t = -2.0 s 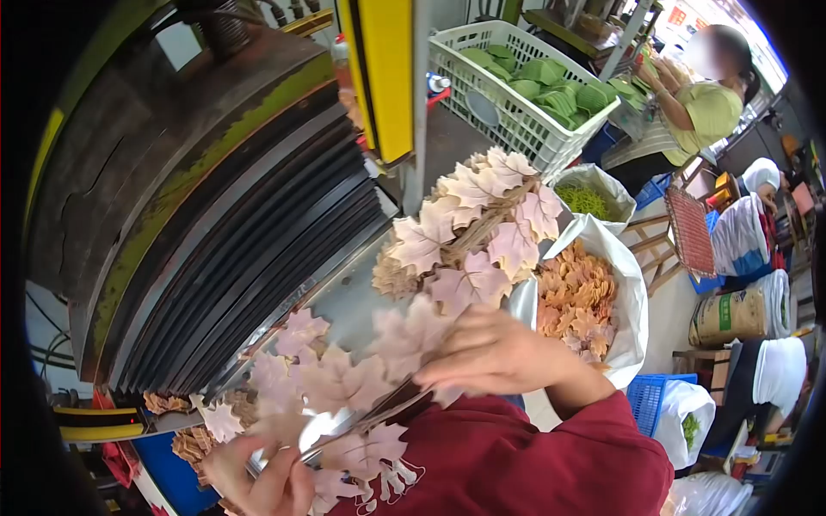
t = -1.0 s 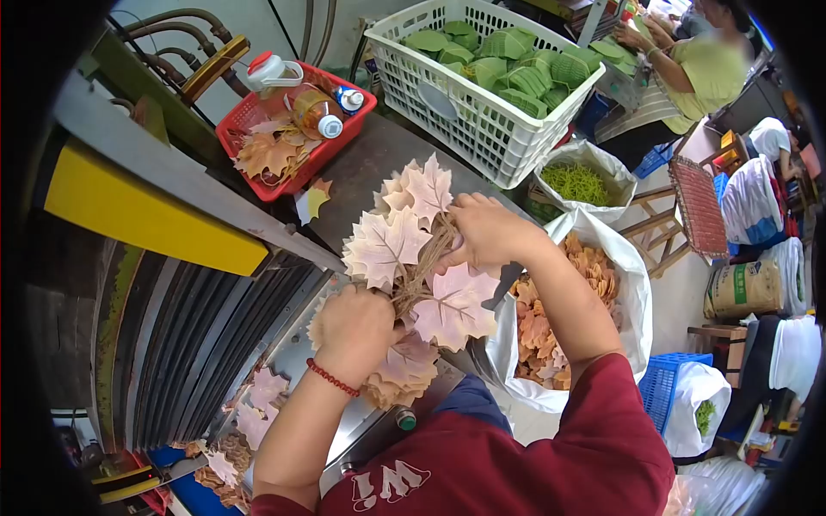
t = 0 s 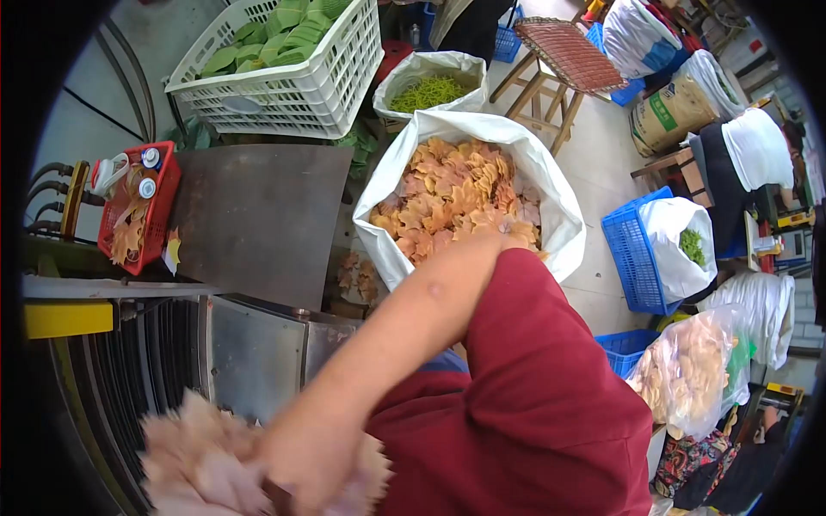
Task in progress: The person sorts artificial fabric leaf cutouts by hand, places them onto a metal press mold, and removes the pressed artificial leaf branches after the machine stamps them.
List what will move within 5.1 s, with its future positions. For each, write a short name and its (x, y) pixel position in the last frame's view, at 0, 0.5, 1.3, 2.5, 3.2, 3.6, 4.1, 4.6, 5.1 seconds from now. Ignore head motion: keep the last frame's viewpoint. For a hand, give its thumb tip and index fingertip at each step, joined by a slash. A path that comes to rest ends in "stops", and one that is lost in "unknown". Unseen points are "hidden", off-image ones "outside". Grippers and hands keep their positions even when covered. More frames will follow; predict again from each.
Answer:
bunch of orange and pink maple leaves: hidden (518, 164) (195, 484) (251, 470) (332, 434) (235, 476) (259, 472) (235, 380) (213, 417)
left hand: (267, 433)/(259, 418) (263, 424)/(255, 412) (268, 436)/(259, 425) (262, 445)/(251, 431) (310, 410)/(302, 397) (270, 431)/(264, 422) (282, 425)/(277, 416) (262, 407)/(258, 397) (250, 423)/(245, 407)
right hand: (323, 511)/(307, 480) (528, 183)/(529, 183) (514, 206)/(513, 189) (297, 477)/(279, 468) (377, 456)/(359, 448) (509, 202)/(514, 206) (452, 305)/(459, 295) (441, 298)/(446, 289) (233, 418)/(196, 399)

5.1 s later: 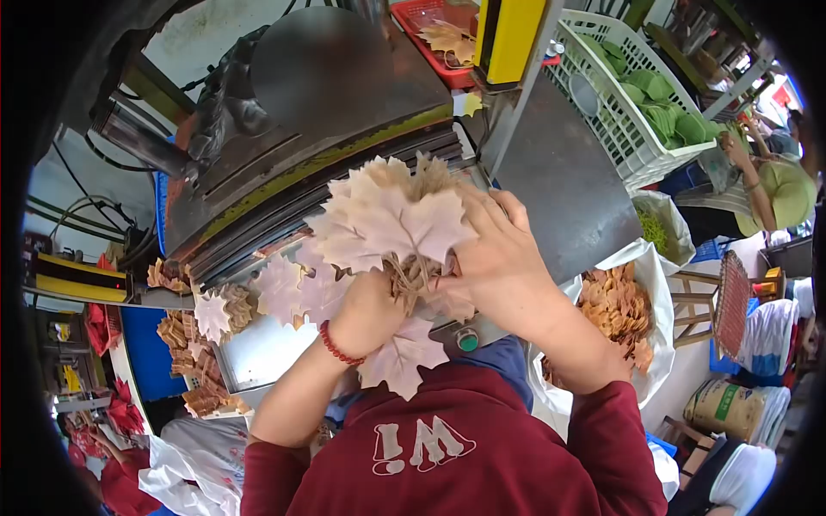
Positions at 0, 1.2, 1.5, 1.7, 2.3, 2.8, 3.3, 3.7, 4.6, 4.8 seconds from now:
bunch of orange and pink maple leaves: (394, 245) (350, 272) (317, 303) (314, 317) (364, 304) (428, 398) (357, 455) (317, 388) (355, 299) (314, 281)
bundle of brown plastic stems: hidden hidden hidden hidden hidden (301, 448) (229, 236) (248, 279) (285, 432) hidden
left hand: (412, 289)/(418, 273) (321, 255)/(342, 249) (328, 282)/(337, 269) (330, 292)/(337, 277) (326, 331)/(324, 315) (289, 425)/(279, 422) (226, 225)/(259, 232) (243, 261)/(281, 273) (282, 446)/(270, 441) (255, 419)/(243, 411)
right hand: (440, 279)/(438, 225) (422, 336)/(409, 315) (368, 315)/(350, 282) (362, 305)/(318, 228) (392, 315)/(376, 299) (462, 446)/(464, 428) (386, 403)/(367, 394) (336, 356)/(319, 338) (366, 354)/(346, 306) (350, 347)/(326, 293)

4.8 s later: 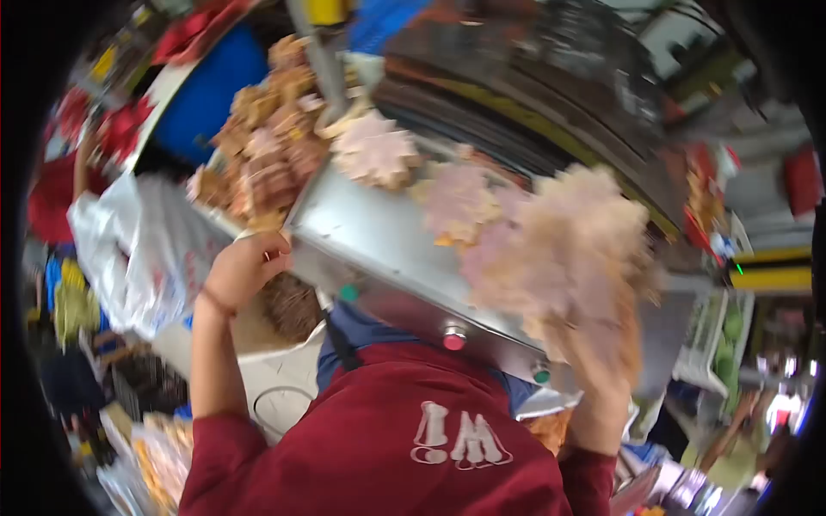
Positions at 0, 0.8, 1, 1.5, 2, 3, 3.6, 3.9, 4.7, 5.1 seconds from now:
bunch of orange and pink maple leaves: (581, 264) (534, 280) (505, 362) (551, 317) (588, 266) (552, 324) (559, 362) (570, 310) (550, 303) (547, 298)
left hand: (293, 276)/(283, 254) (504, 380)/(537, 383) (445, 434)/(473, 434) (471, 472)/(467, 417) (588, 318)/(569, 276) (490, 457)/(481, 452) (426, 311)/(420, 334) (593, 318)/(578, 310) (521, 372)/(562, 310) (523, 371)/(557, 329)
right hand: (554, 336)/(579, 283) (555, 323)/(563, 331) (532, 390)/(542, 384) (589, 350)/(594, 346) (589, 320)/(596, 317) (541, 409)/(557, 378) (584, 391)/(587, 376) (588, 345)/(602, 337) (560, 341)/(565, 341) (561, 340)/(566, 336)

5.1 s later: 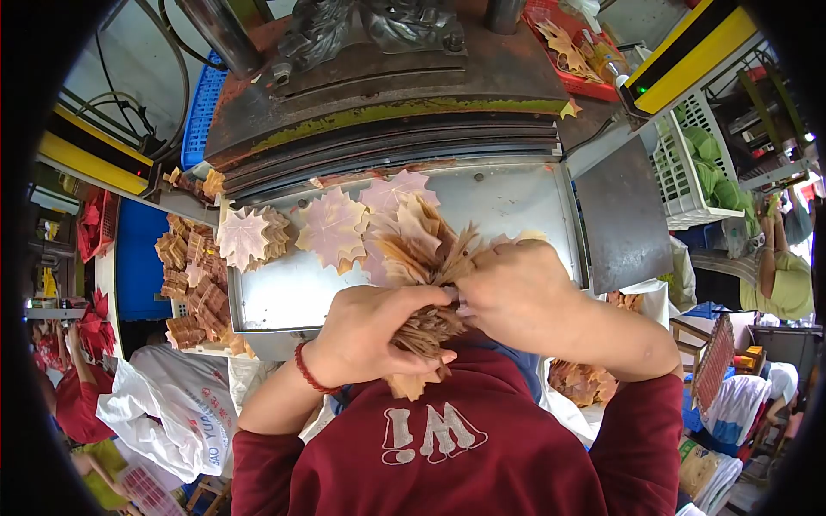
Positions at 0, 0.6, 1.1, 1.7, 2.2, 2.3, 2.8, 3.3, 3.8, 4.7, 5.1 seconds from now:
bunch of orange and pink maple leaves: (423, 271) (410, 292) (423, 380) (449, 373) (424, 383) (424, 373) (446, 369) (418, 261) (407, 317) (564, 257) (631, 305)
bundle of brown plastic stems: (426, 330) (373, 337) (347, 457) (363, 413) (356, 423) (343, 422) (278, 379) (156, 391) (334, 290) hidden hidden
left hand: (444, 350)/(442, 297) (427, 349)/(433, 337) (379, 488)/(399, 472) (384, 456)/(414, 441) (376, 437)/(411, 444) (365, 441)/(392, 452) (281, 400)/(327, 422) (232, 389)/(301, 384) (387, 298)/(401, 319) (295, 332)/(325, 341) (507, 334)/(483, 330)
right hand: (472, 298)/(476, 290) (459, 317)/(463, 302) (489, 425)/(499, 410) (494, 422)/(491, 399) (487, 424)/(484, 410) (485, 424)/(486, 412) (494, 409)/(508, 397) (475, 286)/(507, 279) (444, 333)/(468, 323) (602, 285)/(603, 267) (602, 306)/(604, 281)

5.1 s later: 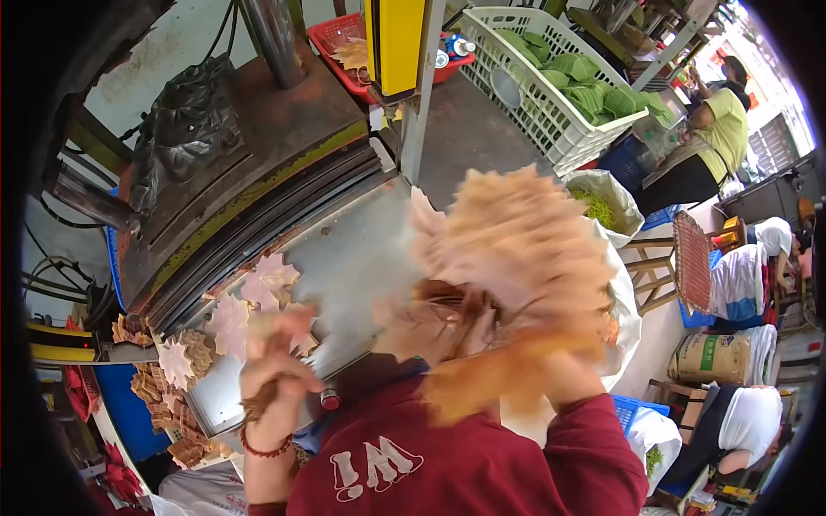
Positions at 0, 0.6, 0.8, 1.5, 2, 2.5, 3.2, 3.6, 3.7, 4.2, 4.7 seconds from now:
bunch of orange and pink maple leaves: (503, 290) (523, 269) (530, 270) (642, 281) hidden hidden hidden hidden hidden hidden hidden
bundle of brown plastic stems: hidden (443, 457) (397, 405) (560, 381) (333, 314) (248, 395) (294, 466) hidden hidden hidden hidden
pink leaf cutouts with yellow edges: (230, 326) (230, 326) (230, 326) (230, 326) (230, 326) (230, 326) (230, 326) (230, 326) (230, 326) (212, 322) (230, 286)
left hand: (305, 396)/(319, 388) (473, 439)/(455, 425) (461, 412)/(440, 414) (543, 386)/(582, 371) (352, 332)/(354, 333) (263, 401)/(277, 408) (302, 480)/(298, 476) (269, 450)/(271, 445) (265, 419)/(265, 414) (237, 387)/(235, 381) (223, 329)/(212, 302)
right hand: (470, 305)/(457, 281) (518, 297)/(510, 283) (541, 269)/(526, 269) (633, 300)/(643, 305) (532, 276)/(541, 273) (518, 277)/(521, 264) (572, 245)/(580, 232) (258, 328)/(242, 324) (232, 324)/(213, 317) (214, 316)/(209, 305) (231, 263)/(228, 255)

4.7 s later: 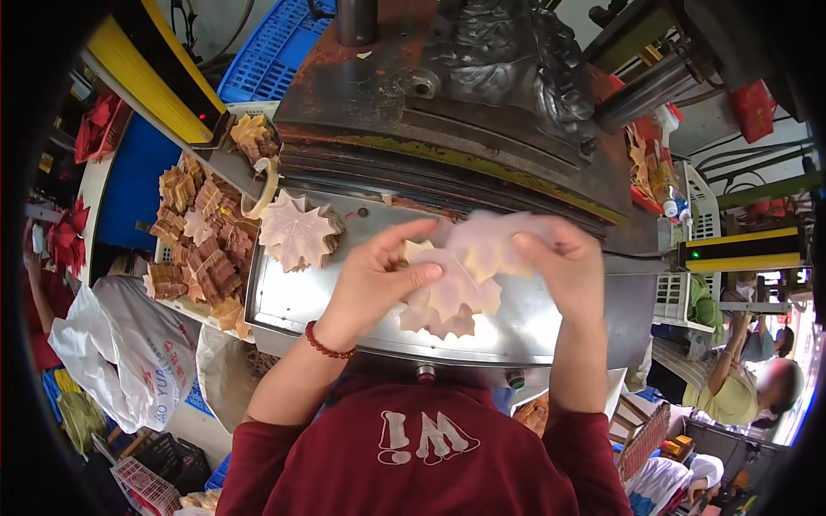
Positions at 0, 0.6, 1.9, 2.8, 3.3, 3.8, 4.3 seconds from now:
pink leaf cutouts with yellow edges: (484, 248) (522, 240) (428, 316) (449, 294) (459, 284) stops
small pale pink leaf cutouts: (296, 230) (296, 230) (296, 230) (300, 245) (338, 269) (380, 325) (413, 267)
left hand: (435, 273)/(430, 231) (441, 267)/(437, 242) (284, 233)/(295, 212) (284, 240)/(291, 224) (274, 339)/(347, 200) (376, 356)/(420, 268) (434, 287)/(428, 251)
right hand: (519, 242)/(515, 229) (543, 254)/(548, 235) (452, 311)/(456, 290) (339, 282)/(343, 235) (375, 287)/(378, 291) (407, 336)/(409, 329) (478, 278)/(485, 262)

